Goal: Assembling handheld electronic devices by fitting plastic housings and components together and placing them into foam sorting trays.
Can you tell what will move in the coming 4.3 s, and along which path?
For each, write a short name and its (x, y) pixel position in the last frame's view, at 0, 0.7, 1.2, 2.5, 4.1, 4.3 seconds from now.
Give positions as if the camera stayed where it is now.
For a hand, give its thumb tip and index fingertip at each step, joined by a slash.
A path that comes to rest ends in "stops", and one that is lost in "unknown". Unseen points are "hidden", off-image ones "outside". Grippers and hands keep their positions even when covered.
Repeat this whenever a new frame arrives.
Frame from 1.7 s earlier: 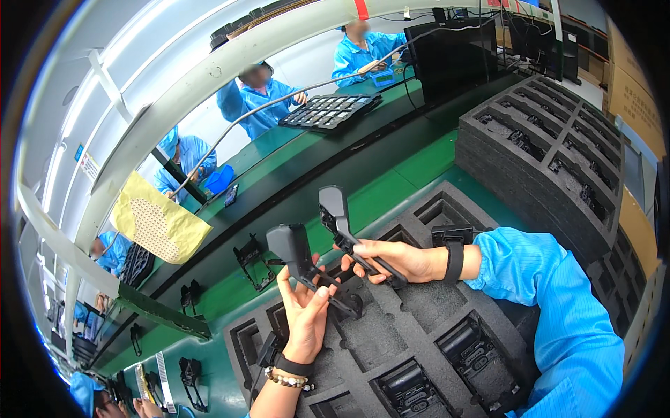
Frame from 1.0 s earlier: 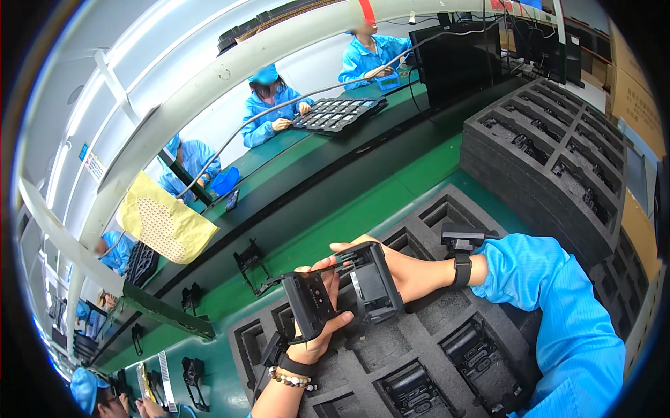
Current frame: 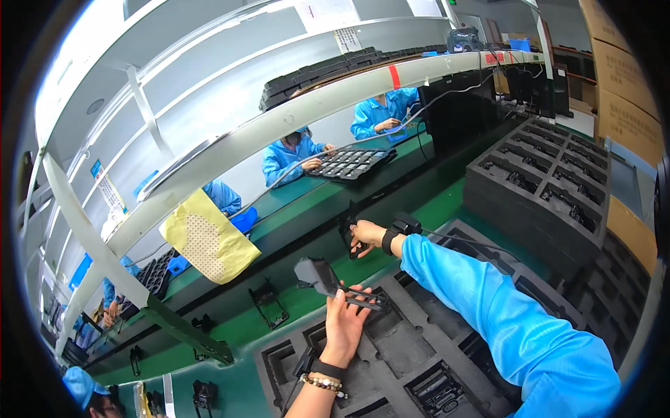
black plastic device housing: (351, 232) (358, 251) stops
black plastic device housing: (333, 285) (324, 286) (411, 200) (435, 219) hidden hidden
black plastic device housing: (488, 361) (488, 361) (488, 361) (488, 361) (391, 242) (396, 240)
black plastic device housing: (442, 395) (442, 395) (442, 395) (442, 395) (370, 307) (375, 325)
left hand: (338, 291)/(346, 282) (335, 290)/(336, 287) (353, 294)/(328, 277) outside/(442, 413) (356, 300)/(352, 291) (357, 309)/(359, 302)
right hand: (348, 227)/(351, 239) (384, 305)/(376, 291) (424, 204)/(425, 204) (516, 356)/(503, 322) (397, 252)/(382, 245) (399, 247)/(381, 237)

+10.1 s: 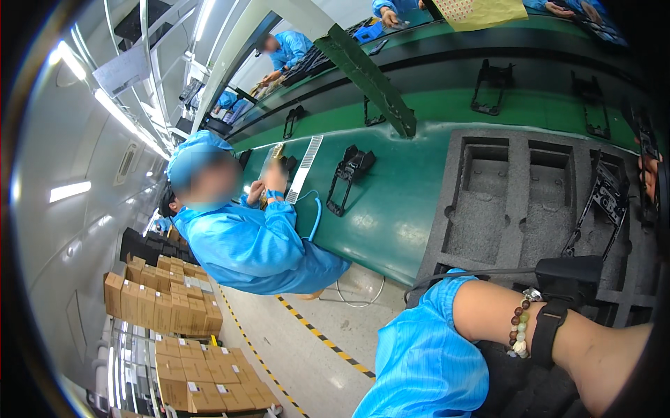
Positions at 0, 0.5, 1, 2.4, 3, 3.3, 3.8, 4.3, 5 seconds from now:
black plastic device housing: (646, 167) (648, 165) (632, 153) (651, 162) (646, 168) (645, 168) (645, 166) (646, 157) (645, 179)
black plastic device housing: (601, 207) (601, 207) (601, 207) (604, 150) (608, 155) (605, 155) (605, 151) (601, 149) (605, 169)
right hand: (646, 165)/(639, 151) (653, 168)/(649, 158) (636, 152)/(626, 132) unknown

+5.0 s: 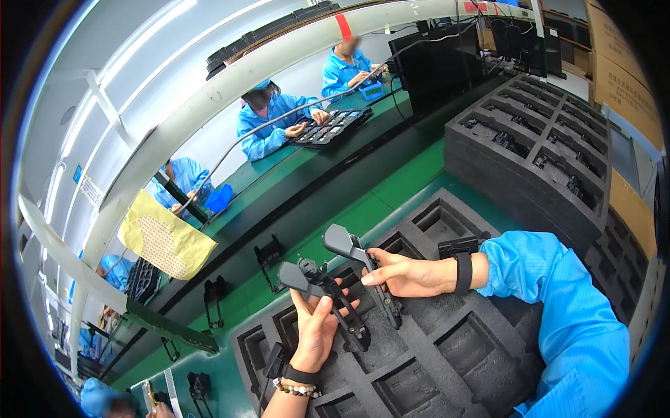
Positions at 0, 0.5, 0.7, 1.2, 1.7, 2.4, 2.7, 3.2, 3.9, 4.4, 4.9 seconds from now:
black plastic device housing: (361, 265) (363, 267) (360, 271) (354, 242) (349, 250) (367, 239) (363, 241) (372, 271) (354, 216) (318, 217) (320, 245)
black plastic device housing: (325, 295) (327, 295) (299, 299) (314, 281) (314, 281) (320, 284) (323, 283) (314, 308) (288, 282) (296, 280) (283, 281)
left hand: (323, 295)/(306, 270) (321, 289)/(335, 286) (288, 288)/(313, 286) (299, 288)/(304, 288) (298, 289)/(302, 282) (306, 291)/(301, 270) (325, 297)/(301, 273) (348, 331)/(308, 274) (277, 289)/(301, 282) (292, 287)/(307, 279) (292, 284)/(297, 279)
right hand: (366, 279)/(351, 263) (360, 276)/(352, 264) (364, 258)/(346, 283) (372, 232)/(358, 244) (369, 239)/(355, 251) (372, 227)/(359, 251) (368, 254)/(353, 265) (375, 306)/(344, 251) (358, 198)/(350, 223) (319, 205)/(325, 216) (337, 296)/(348, 280)

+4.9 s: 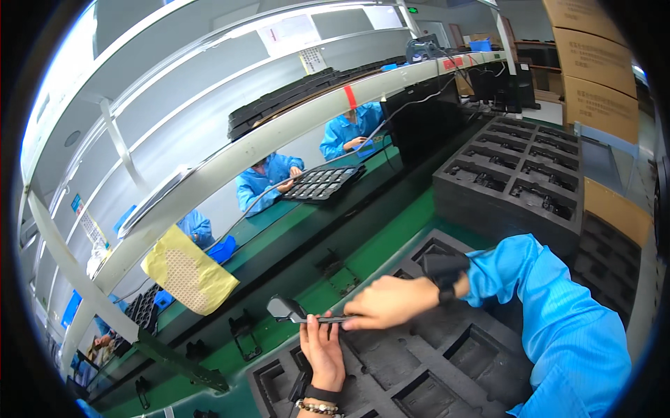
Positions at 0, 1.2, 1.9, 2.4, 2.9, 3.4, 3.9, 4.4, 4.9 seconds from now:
black plastic device housing: (304, 315) (406, 205) (444, 223) stops
dark gray foam tray: (406, 361) (406, 361) (406, 361) (433, 349) (524, 200) (648, 225) (616, 270) (614, 264) (614, 270)
left hand: (310, 318)/(313, 315) (345, 321)/(332, 302) (368, 400)/(367, 373) outside unknown
right hand: (353, 325)/(360, 312) (422, 209)/(419, 211) (518, 297)/(525, 280) (524, 326)/(518, 311) (606, 278)/(595, 277) (613, 315)/(604, 309) (581, 330)/(572, 335) (573, 335)/(582, 321) (560, 323)/(569, 314)

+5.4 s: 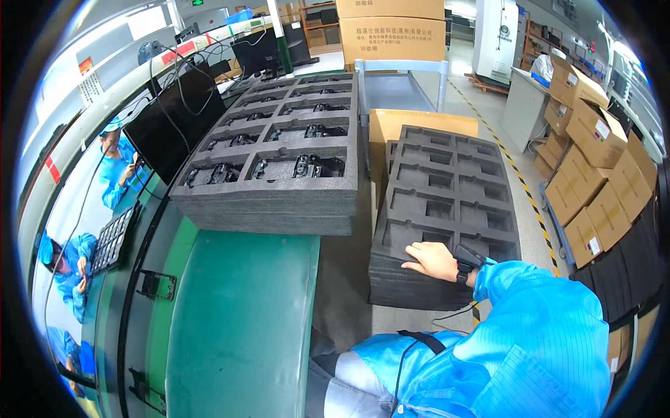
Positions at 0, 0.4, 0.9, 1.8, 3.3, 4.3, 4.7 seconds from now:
dark gray foam tray: (453, 196) (451, 194) (448, 194) (436, 177) stops
dark gray foam tray: (268, 136) (268, 136) (268, 136) (274, 129) (310, 200) (254, 399) (260, 393)
left hand: outside outside outside outside (271, 363)/(285, 323) unknown
right hand: (405, 267)/(413, 254) (408, 269)/(416, 255) (407, 270)/(415, 256) (235, 206)/(222, 183) (456, 210)/(440, 193) (272, 294)/(245, 272) (276, 280)/(249, 255)

